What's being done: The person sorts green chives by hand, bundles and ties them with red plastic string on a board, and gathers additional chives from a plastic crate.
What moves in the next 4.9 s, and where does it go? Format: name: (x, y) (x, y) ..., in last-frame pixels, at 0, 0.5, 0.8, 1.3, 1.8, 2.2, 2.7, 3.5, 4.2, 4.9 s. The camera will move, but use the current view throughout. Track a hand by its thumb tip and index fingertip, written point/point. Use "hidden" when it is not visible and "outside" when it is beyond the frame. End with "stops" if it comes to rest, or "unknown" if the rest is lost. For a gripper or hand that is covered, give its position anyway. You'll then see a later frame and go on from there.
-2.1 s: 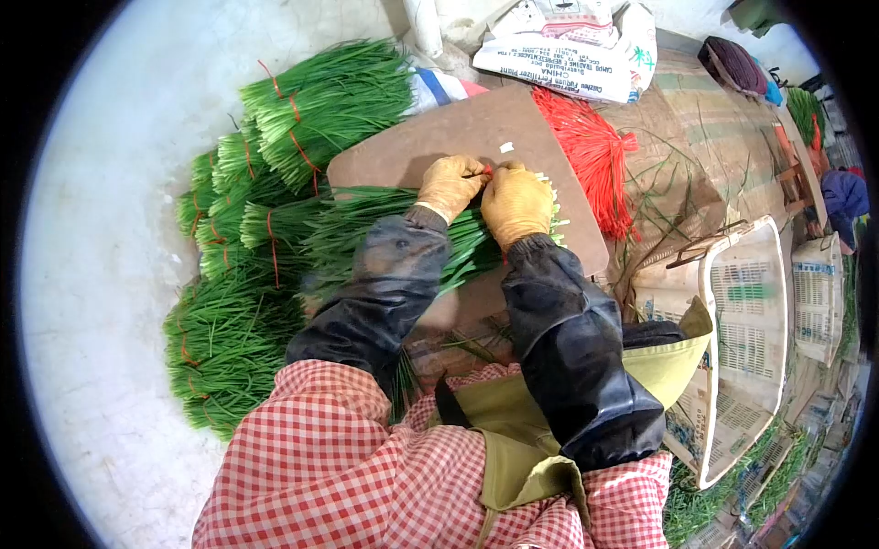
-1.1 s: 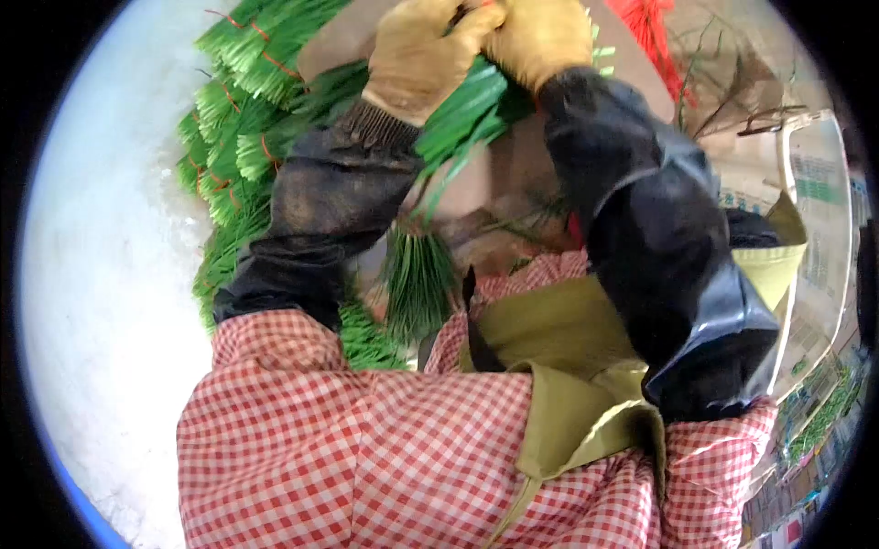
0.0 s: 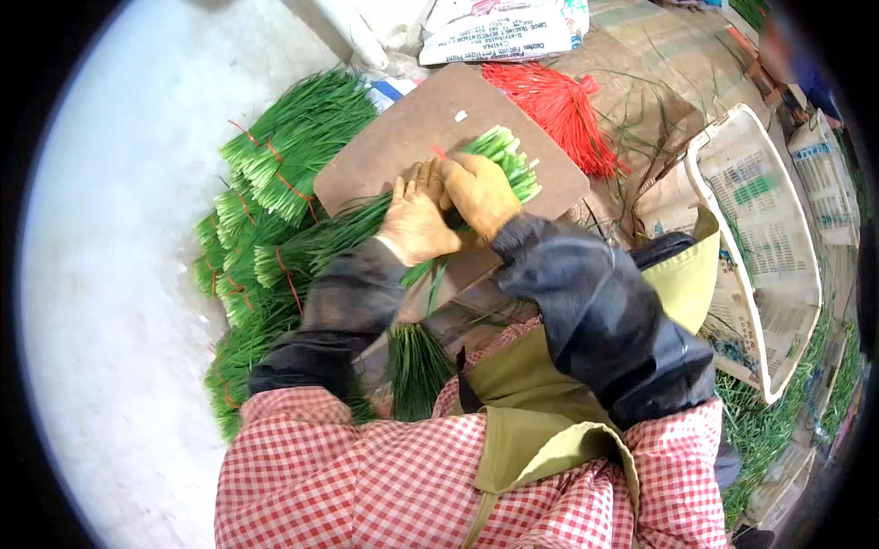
large bundle of green chives: (426, 209) (434, 196) (447, 210) (519, 79) (544, 62) (509, 161) (509, 160) (513, 161) (526, 157) (535, 152)
red plastic string: (441, 155) (456, 174) (436, 180) (471, 177) (494, 175) (462, 185) (461, 191) (469, 197) (465, 193) (477, 198)
left hand: (459, 230)/(441, 162) (464, 200)/(429, 151) (478, 302)/(478, 266) (468, 142)/(452, 120) (472, 99)/(481, 108) (470, 197)/(445, 163) (441, 201)/(443, 154) (490, 70)/(486, 46) (443, 181)/(452, 175) (466, 204)/(477, 152)
right hand: (444, 169)/(442, 181) (457, 190)/(440, 202) (417, 214)/(425, 205) (526, 135)/(536, 121) (535, 138)/(533, 117) (514, 195)/(509, 203) (529, 201)/(522, 213) (488, 234)/(480, 257) (478, 205)/(493, 211) (509, 213)/(513, 212)

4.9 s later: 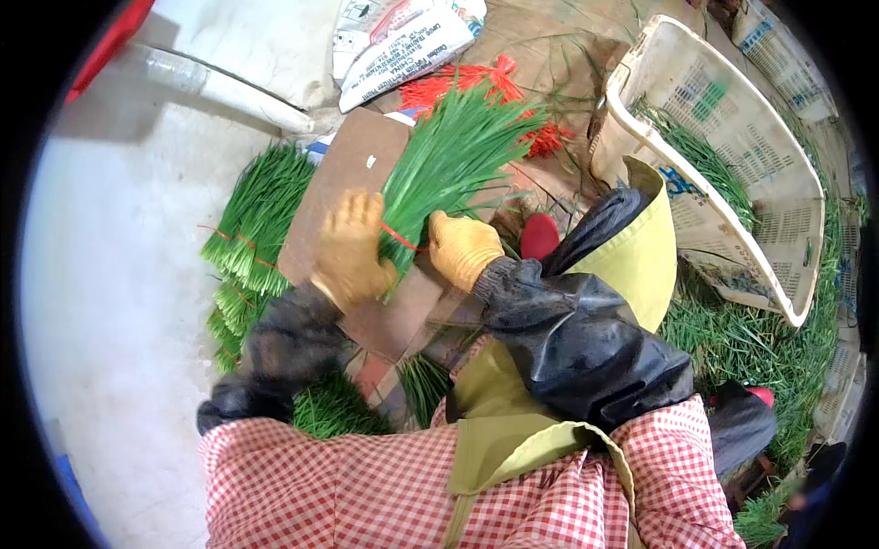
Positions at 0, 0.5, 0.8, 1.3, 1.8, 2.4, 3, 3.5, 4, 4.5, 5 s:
large bundle of green chives: (437, 172) (427, 171) (434, 170) (441, 175) (267, 200) hidden hidden hidden hidden hidden hidden
red plastic string: (400, 239) (405, 251) (409, 257) (445, 270) (259, 324) hidden hidden hidden hidden hidden hidden
few loose chive stalks: hidden hidden hidden hidden hidden hidden hidden (680, 385) (680, 385) (694, 381) (738, 392)
white plastic crate: (714, 172) (714, 172) (714, 172) (714, 172) (714, 172) (714, 172) (748, 217) (732, 231) (721, 215) (712, 208) (726, 186)
clump of chive scraps: hidden hidden hidden hidden hidden (668, 289) (669, 303) (771, 338) hidden hidden hidden
left hand: (388, 250)/(378, 199) (396, 228)/(367, 208) (405, 242)/(374, 208) (403, 246)/(367, 213) (228, 273)/(206, 250) (685, 148)/(688, 120) (704, 168)/(695, 164) (694, 157)/(676, 154) (673, 143)/(656, 141) (685, 151)/(662, 145) (778, 398)/(771, 391)
right hand: (435, 240)/(441, 236) (375, 262)/(373, 268) (419, 270)/(432, 258) (493, 183)/(499, 179) (741, 189)/(718, 191) (615, 269)/(616, 261) (625, 264)/(631, 252) (786, 338)/(794, 328) (640, 392)/(639, 392) (716, 352)/(716, 352) (789, 391)/(780, 388)

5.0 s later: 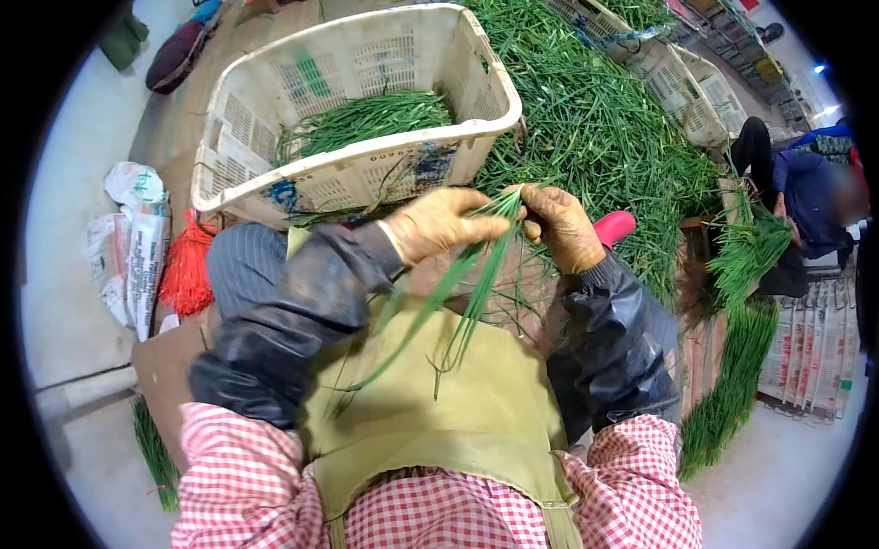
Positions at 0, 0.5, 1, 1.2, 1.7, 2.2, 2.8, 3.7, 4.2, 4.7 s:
few loose chive stalks: (474, 261) (452, 290) (279, 291) (159, 307) (171, 257) (180, 233) (212, 261) (244, 286) (238, 285) (233, 295)
white plastic crate: (357, 124) (357, 124) (357, 124) (357, 124) (357, 124) (357, 124) (357, 124) (329, 127) (318, 135) (315, 137)
left hand: (496, 217)/(499, 217) (494, 261)/(495, 274) (294, 191)/(307, 185) (132, 227)/(150, 211) unknown
right hand: (528, 187)/(517, 199) (546, 224)/(543, 203) (439, 248)/(426, 218) (331, 278)/(302, 237) (128, 297)/(136, 290) (646, 271)/(641, 258) (547, 408)/(550, 414) (376, 126)/(374, 124) (329, 142)/(343, 148) (327, 141)/(343, 146)

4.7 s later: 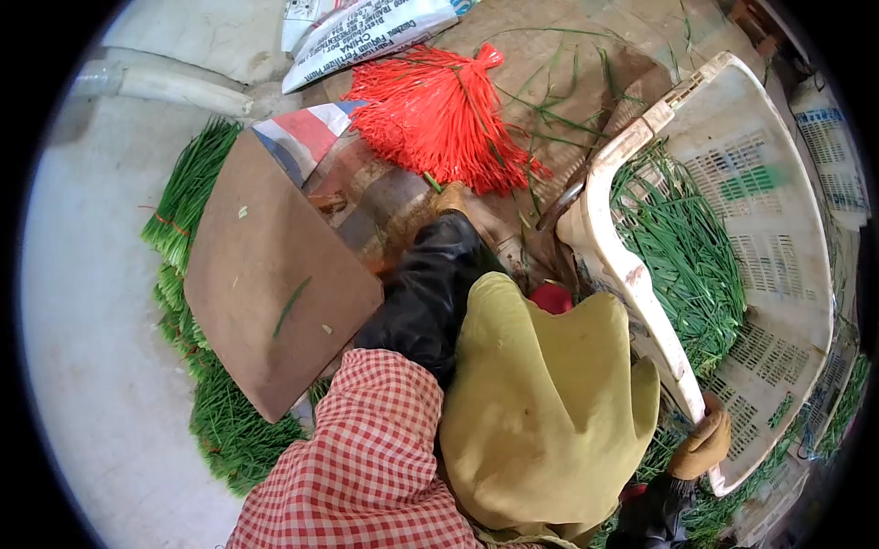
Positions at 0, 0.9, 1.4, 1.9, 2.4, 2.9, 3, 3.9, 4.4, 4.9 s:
few loose chive stalks: (433, 183) (207, 327) (212, 232) (241, 293) stops
red plastic string: hidden (344, 357) (280, 330) (301, 329) stops
small bunch of green chives: hidden (333, 427) (333, 427) (333, 427) (344, 420) (335, 391) (327, 396) outside (376, 535) outside
white plastic crate: (700, 268) (710, 272) (703, 276) (709, 257) (717, 240) (724, 246) (715, 233) (718, 285) stops
left hand: (462, 182)/(458, 188) (244, 341)/(241, 325) (216, 254)/(206, 231) (224, 397)/(226, 394) (333, 392)/(305, 387) (344, 399)/(329, 390) (334, 405)/(320, 394) outside outside/(423, 541) outside
right hand: (718, 412)/(710, 401) (716, 406)/(713, 395) (721, 398)/(717, 389) (725, 396)/(725, 384) (732, 395)/(737, 387) (732, 393)/(740, 385) (732, 387)/(741, 379) outside outside outside

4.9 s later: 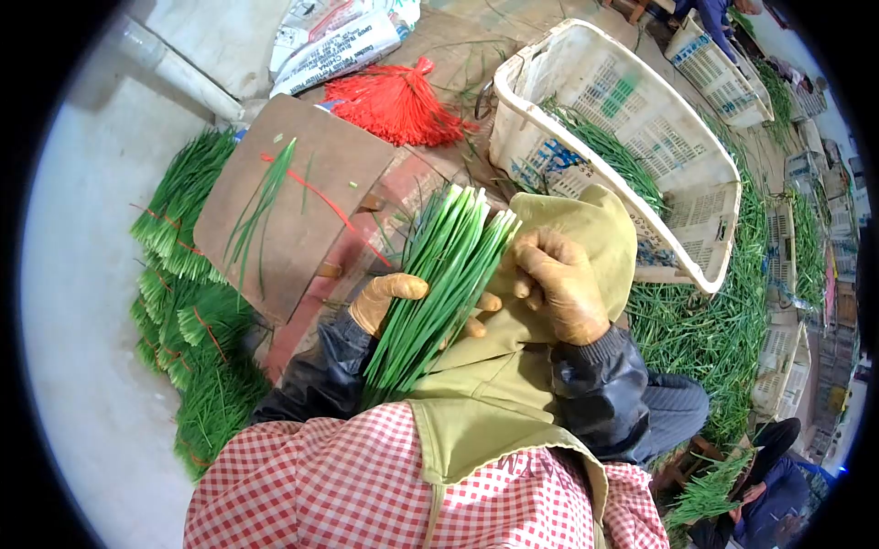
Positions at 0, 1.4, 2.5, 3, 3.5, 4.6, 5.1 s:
small bunch of green chives: (437, 288) (419, 295) (258, 197) (271, 193) stops
white plastic crate: (618, 162) (618, 162) (618, 162) (597, 158) (603, 170) (618, 161) (618, 161)
small clump of chive scraps: (415, 240) (415, 240) (415, 240) (415, 240) (439, 199) (549, 208) (517, 227)
left hand: (420, 285)/(486, 274) (408, 259)/(442, 263) (294, 186)/(263, 149) (371, 292)/(362, 302) (444, 208)/(421, 206) (489, 170)/(481, 135) (518, 114)/(502, 115)
right hand: (523, 244)/(519, 256) (425, 296)/(435, 289) (595, 247)/(593, 251) (613, 186)/(624, 180) (613, 192)/(627, 188) (511, 224)/(514, 219) (503, 259)/(499, 255)

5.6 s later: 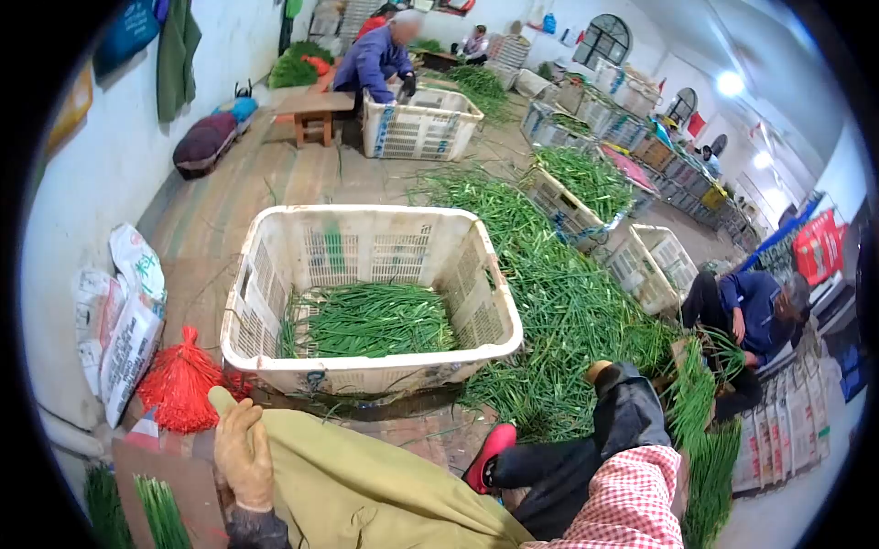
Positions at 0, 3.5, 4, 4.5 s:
handful of untrimmed chives: hidden (402, 295) (410, 313) (380, 292)
left hand: (258, 430)/(255, 415) (405, 307)/(393, 283) (403, 330)/(404, 300) (378, 311)/(371, 294)

